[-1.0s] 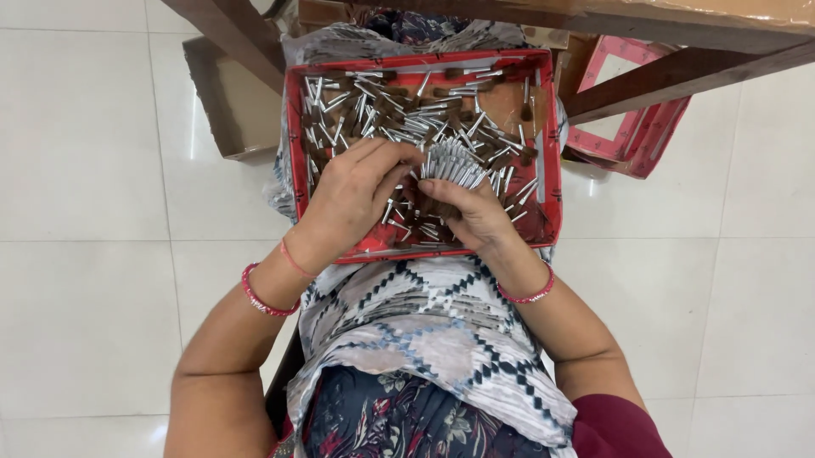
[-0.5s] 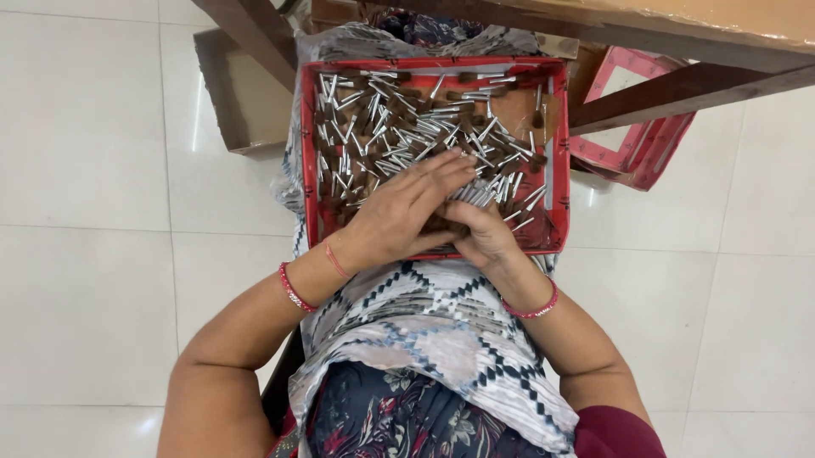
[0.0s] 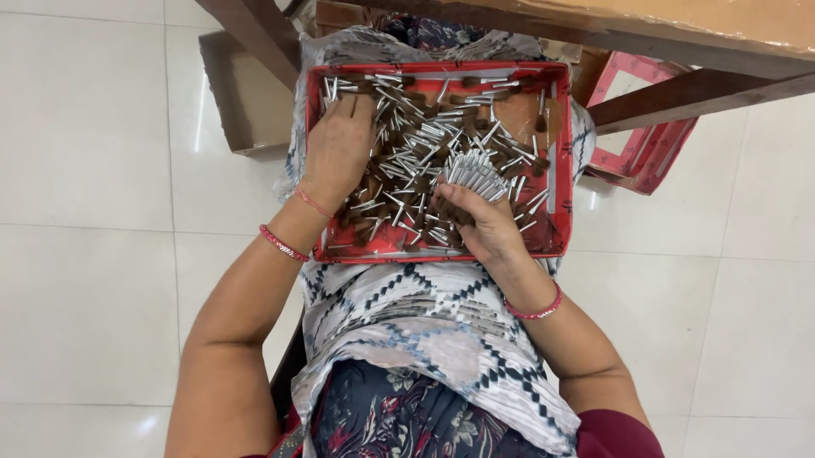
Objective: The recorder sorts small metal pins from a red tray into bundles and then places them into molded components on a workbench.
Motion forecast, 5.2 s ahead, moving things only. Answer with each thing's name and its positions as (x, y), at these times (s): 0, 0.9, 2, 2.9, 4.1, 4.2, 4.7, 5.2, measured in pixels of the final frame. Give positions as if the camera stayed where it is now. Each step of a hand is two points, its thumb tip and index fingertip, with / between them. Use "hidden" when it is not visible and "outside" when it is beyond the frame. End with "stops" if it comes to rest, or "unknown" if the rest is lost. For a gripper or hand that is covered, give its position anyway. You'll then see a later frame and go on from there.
bundle of silver pins with brown tips: (470, 182) (464, 175) (460, 221) (476, 170) (487, 160) (488, 160) (465, 175) (466, 216)
left hand: (367, 125)/(366, 113) (433, 186)/(442, 172) (448, 262)/(479, 207) (442, 191)/(438, 166) (444, 208)/(435, 179) (431, 188)/(429, 173) (456, 207)/(459, 130) (453, 252)/(481, 198)
right hand: (449, 191)/(448, 180) (459, 181)/(448, 175) (434, 232)/(434, 193) (451, 174)/(457, 156) (469, 171)/(460, 155) (467, 175)/(467, 156) (445, 194)/(445, 167) (440, 229)/(438, 187)

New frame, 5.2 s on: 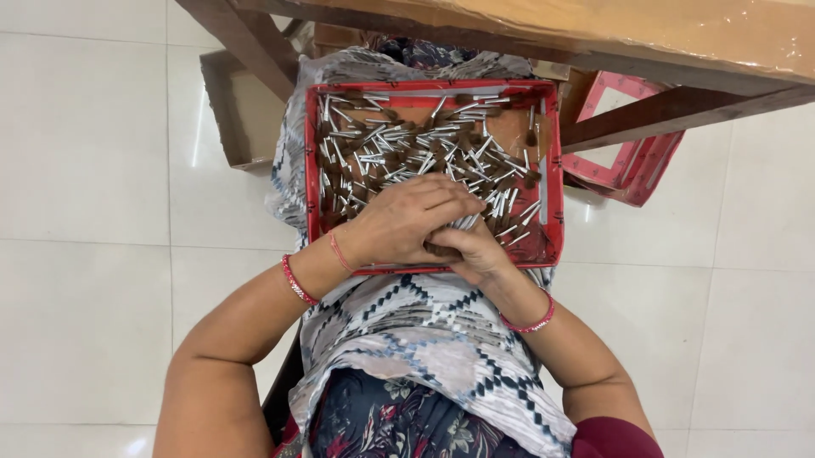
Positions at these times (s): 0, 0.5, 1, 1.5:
bundle of silver pins with brown tips: (463, 223) (470, 194) (460, 172) (480, 167)
left hand: (451, 258)/(478, 204) (359, 141)/(363, 121) (428, 191)/(421, 165) (423, 188)/(422, 174)
right hand: (437, 236)/(435, 195) (451, 207)/(449, 190) (440, 176)/(437, 164) (458, 178)/(457, 164)

